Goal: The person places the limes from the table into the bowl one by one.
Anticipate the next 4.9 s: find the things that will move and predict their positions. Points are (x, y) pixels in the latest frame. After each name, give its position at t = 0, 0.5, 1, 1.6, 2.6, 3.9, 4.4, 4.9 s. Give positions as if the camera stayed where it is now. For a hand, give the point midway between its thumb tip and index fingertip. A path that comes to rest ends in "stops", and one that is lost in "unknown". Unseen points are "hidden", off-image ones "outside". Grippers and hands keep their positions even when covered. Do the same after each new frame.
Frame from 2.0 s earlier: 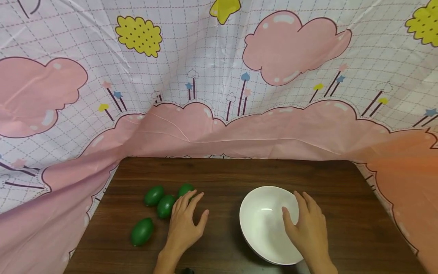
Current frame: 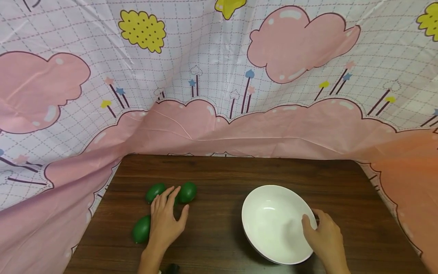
left hand: (188, 196) (181, 196) (179, 198) stops

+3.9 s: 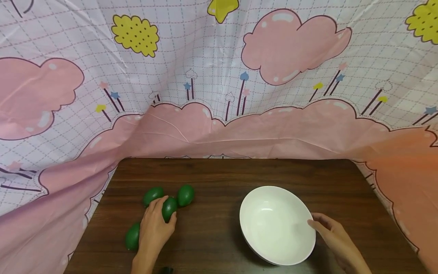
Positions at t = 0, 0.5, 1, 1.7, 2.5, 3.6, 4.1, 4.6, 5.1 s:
green lime: (168, 209) (167, 208) (168, 205) (173, 204) (189, 207) (197, 207) (202, 208) (205, 208) (213, 209)
left hand: (176, 203) (174, 202) (175, 201) (181, 199) (194, 203) (199, 202) (204, 203) (208, 203) (216, 205)

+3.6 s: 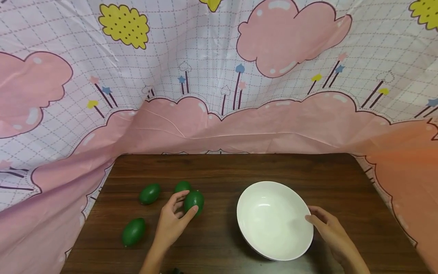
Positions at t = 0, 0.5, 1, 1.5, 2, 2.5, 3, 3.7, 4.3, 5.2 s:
green lime: (194, 203) (199, 204) (202, 205) (210, 205) (216, 205) (219, 203) (224, 203) (228, 202) (231, 202) (239, 203)
left hand: (196, 198) (202, 199) (206, 199) (214, 201) (220, 200) (222, 199) (227, 198) (231, 197) (233, 198) (244, 199)

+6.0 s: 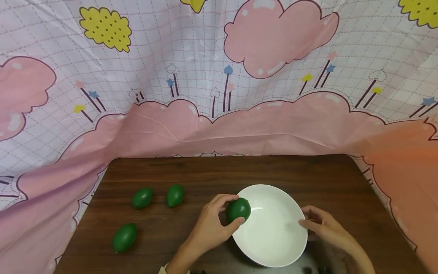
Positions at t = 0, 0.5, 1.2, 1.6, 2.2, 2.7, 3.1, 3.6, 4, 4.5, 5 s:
green lime: (238, 211) (239, 212) (245, 218) (249, 222) stops
left hand: (245, 207) (247, 210) (253, 216) (256, 220) (257, 215) (244, 210) (238, 208) (234, 205) (230, 203) (220, 203) (217, 201)

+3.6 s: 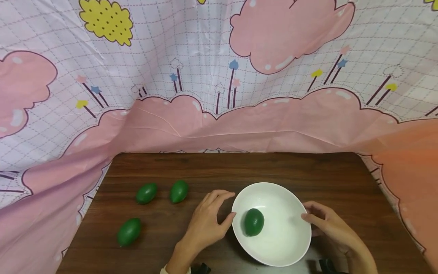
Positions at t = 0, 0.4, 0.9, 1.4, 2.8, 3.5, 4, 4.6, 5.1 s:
left hand: (238, 203) (234, 201) (223, 201) (221, 199) (207, 188) (197, 184) (193, 186) (188, 186) (187, 188)

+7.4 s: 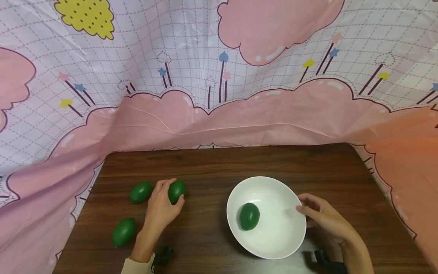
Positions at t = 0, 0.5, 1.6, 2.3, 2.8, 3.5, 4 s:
green lime: (177, 191) (180, 192) (189, 195) (194, 194) (196, 194) (200, 195) (205, 196)
left hand: (184, 187) (188, 188) (196, 191) (200, 190) (201, 190) (206, 192) (210, 192)

